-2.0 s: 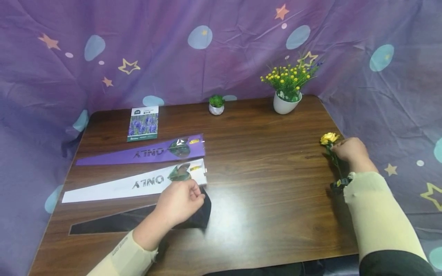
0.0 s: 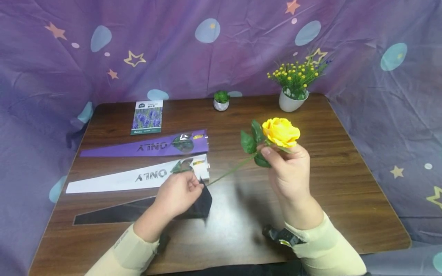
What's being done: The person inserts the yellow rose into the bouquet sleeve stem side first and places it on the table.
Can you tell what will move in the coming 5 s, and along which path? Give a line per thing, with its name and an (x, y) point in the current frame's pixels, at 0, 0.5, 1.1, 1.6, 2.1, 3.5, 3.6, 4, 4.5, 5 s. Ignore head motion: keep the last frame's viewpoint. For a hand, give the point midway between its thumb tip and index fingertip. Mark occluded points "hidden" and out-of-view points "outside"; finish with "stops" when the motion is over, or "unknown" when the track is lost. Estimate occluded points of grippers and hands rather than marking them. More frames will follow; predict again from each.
yellow rose: (271, 141) (281, 145) (285, 153) (248, 163) (236, 171) (222, 182) (220, 183) (212, 190) (211, 193) (210, 196)
right hand: (269, 142) (276, 146) (280, 152) (251, 162) (247, 166) (234, 181) (232, 183) (225, 191) (224, 193) (221, 196)

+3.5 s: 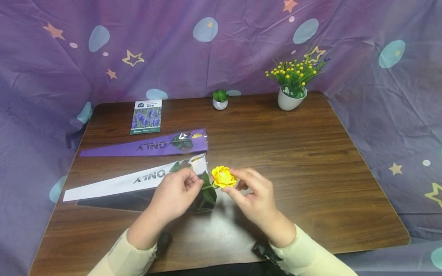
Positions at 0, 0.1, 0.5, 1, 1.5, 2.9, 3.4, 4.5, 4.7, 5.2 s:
yellow rose: (220, 179) (218, 180) (210, 188) (210, 191) (209, 193) (206, 192) (205, 191) (200, 195) (202, 192) (201, 192)
black bouquet sleeve: (146, 200) (146, 200) (143, 202) (143, 204) (144, 204) (145, 200) (142, 210) (144, 196) (144, 196) (142, 202)
left hand: (207, 182) (207, 182) (207, 184) (207, 185) (211, 190) (209, 185) (206, 181) (207, 178) (208, 178) (207, 192)
right hand: (233, 179) (231, 181) (224, 189) (223, 191) (220, 194) (217, 204) (218, 203) (214, 204) stops

